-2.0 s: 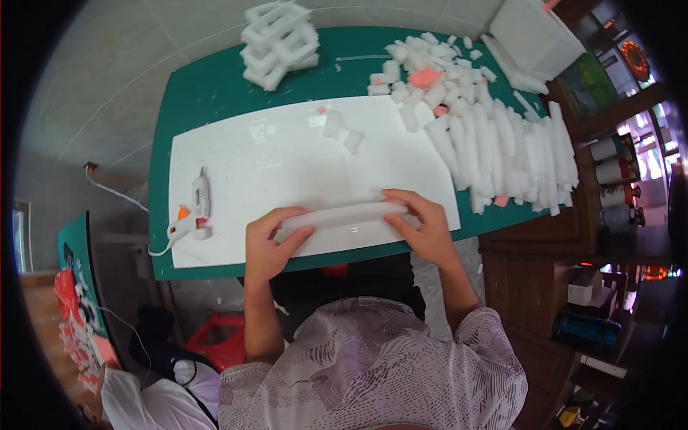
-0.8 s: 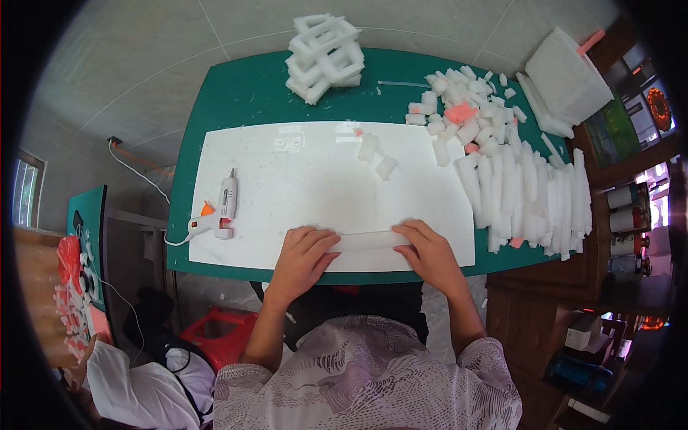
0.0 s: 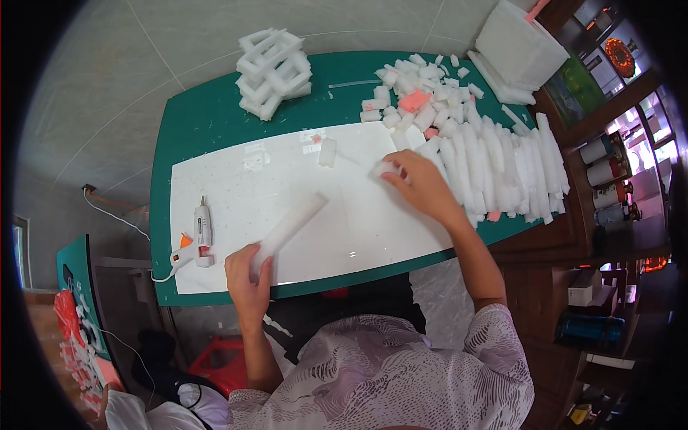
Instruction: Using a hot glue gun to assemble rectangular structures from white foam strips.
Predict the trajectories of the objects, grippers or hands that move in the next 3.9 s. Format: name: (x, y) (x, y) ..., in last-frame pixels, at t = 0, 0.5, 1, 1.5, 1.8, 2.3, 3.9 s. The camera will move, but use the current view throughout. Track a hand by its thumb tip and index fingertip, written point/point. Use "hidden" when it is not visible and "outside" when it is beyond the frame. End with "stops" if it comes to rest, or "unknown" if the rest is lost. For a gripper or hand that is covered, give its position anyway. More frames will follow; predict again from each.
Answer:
small white foam block: (382, 169) (418, 155) hidden hidden hidden hidden hidden
right hand: (386, 175)/(386, 161) (421, 152)/(413, 146) (434, 116)/(432, 92) (408, 109)/(407, 103) (422, 120)/(411, 111) (389, 109)/(388, 99) (433, 123)/(425, 113)

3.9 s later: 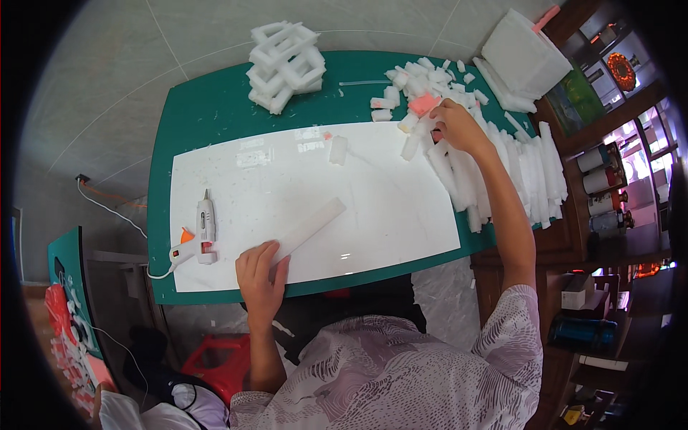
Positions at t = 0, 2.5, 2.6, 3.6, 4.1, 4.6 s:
small white foam block with pink mark: (381, 103) (410, 162) (409, 166) (416, 174) (404, 193) (405, 185)
small white foam block: (411, 147) hidden hidden (407, 187) (397, 199) (396, 186)
right hand: (440, 126)/(432, 117) (419, 170)/(411, 156) (418, 171)/(411, 158) (414, 185)/(408, 158) (412, 204)/(393, 181) (410, 195)/(402, 167)

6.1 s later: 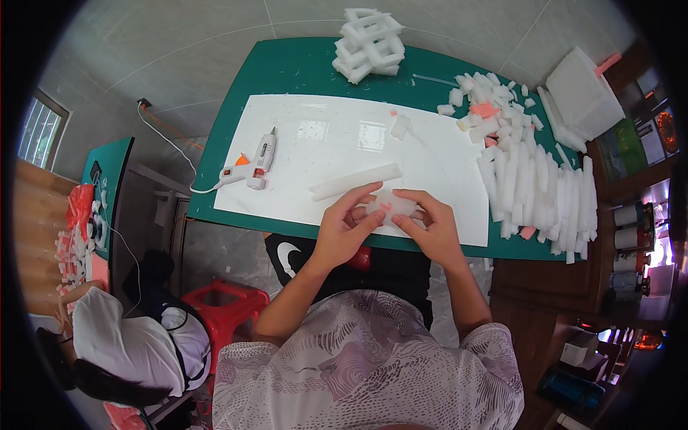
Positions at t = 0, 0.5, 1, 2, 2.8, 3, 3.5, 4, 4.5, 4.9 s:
white hot glue gun: (259, 161) (259, 161) (259, 161) (264, 164) (302, 205) (307, 206) (310, 205) (312, 208) stops
small white foam block with pink mark: (385, 207) (380, 202) (393, 212) (397, 181) (372, 183) stops
small white foam block: (402, 206) (395, 203) (402, 205) (397, 170) (360, 172) (356, 173) (356, 173) (356, 176) stops
left hand: (379, 214)/(378, 184) (374, 200)/(378, 179) (383, 234)/(380, 191) (236, 186)/(247, 164) (295, 223)/(292, 197) (296, 225)/(296, 200) (303, 221)/(303, 194) (302, 227)/(305, 199) stops
right hand: (393, 218)/(392, 192) (382, 230)/(390, 185) (390, 229)/(392, 193) (390, 197)/(394, 166) (370, 198)/(356, 170) (374, 189)/(354, 173) (372, 185)/(352, 174) (372, 190)/(352, 175) (371, 191)/(351, 175) unknown

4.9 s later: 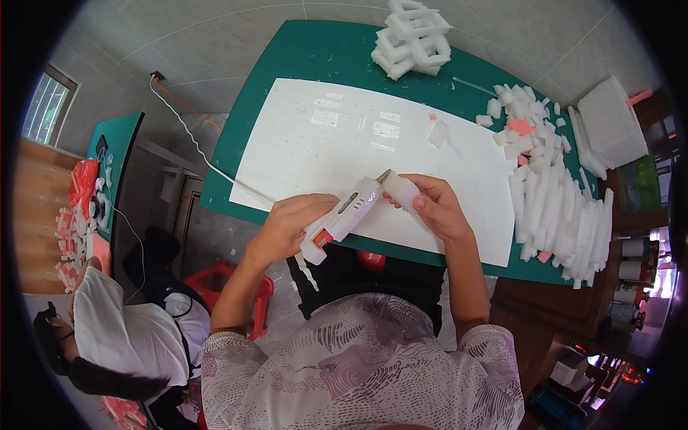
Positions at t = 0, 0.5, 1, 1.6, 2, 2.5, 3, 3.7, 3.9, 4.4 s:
small white foam block: (395, 185) (399, 186) (398, 185) (397, 191) (398, 192) (398, 196) stops
left hand: (326, 233)/(334, 205) (313, 225)/(339, 206) (312, 224)/(338, 206) (305, 222)/(328, 206) (308, 224)/(332, 206) stops

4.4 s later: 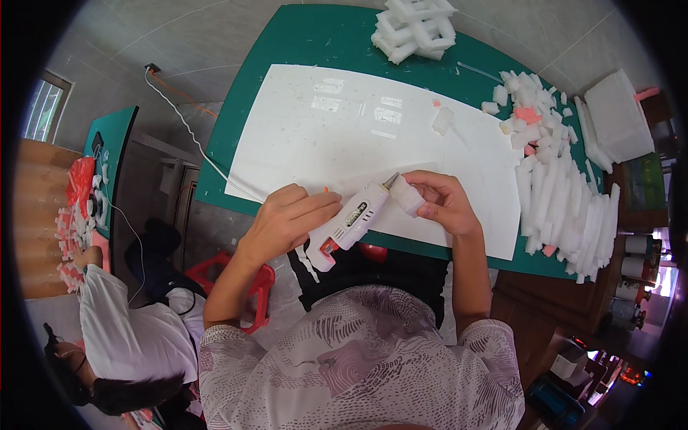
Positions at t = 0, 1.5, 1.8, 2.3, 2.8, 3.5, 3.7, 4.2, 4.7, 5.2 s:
small white foam block with pink mark: (411, 200) hidden (413, 203) (413, 203) (412, 204) (409, 203) (409, 203) (405, 194) (406, 184) (407, 179)
small white foam block: (401, 189) hidden (404, 192) (405, 193) (402, 193) (400, 192) (400, 192) (401, 179) (401, 168) (402, 164)
left hand: (307, 219)/(333, 204) (322, 214)/(335, 204) (321, 211)/(334, 204) (316, 216)/(332, 205) (311, 213)/(328, 205) (311, 214)/(328, 206) (313, 214)/(328, 207) (317, 215)/(331, 197) (308, 226)/(329, 206) (314, 228)/(334, 208)

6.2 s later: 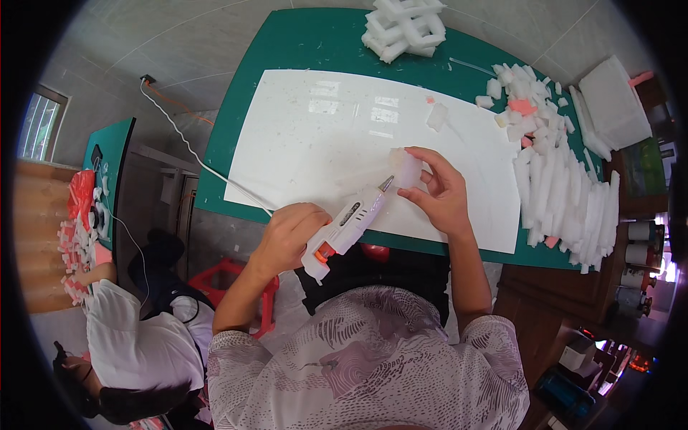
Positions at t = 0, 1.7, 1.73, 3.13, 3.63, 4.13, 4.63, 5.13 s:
long white foam strip: (373, 176) hidden hidden (390, 178) (380, 175) (382, 177) (386, 176) (388, 175)
white hot glue gun: (344, 228) (279, 149) stops
small white foam block with pink mark: hidden (418, 179) (416, 180) (331, 168) (327, 171) (333, 171) (336, 178) (338, 179)
small white foam block: hidden (417, 166) (417, 166) (443, 162) (436, 161) stops
left hand: (330, 240)/(325, 219) (400, 203)/(414, 159) (401, 199)/(413, 157) (335, 182)/(326, 157) (332, 185)/(322, 162) (335, 183)/(325, 162) (338, 188)/(328, 169) (336, 189)/(326, 170)

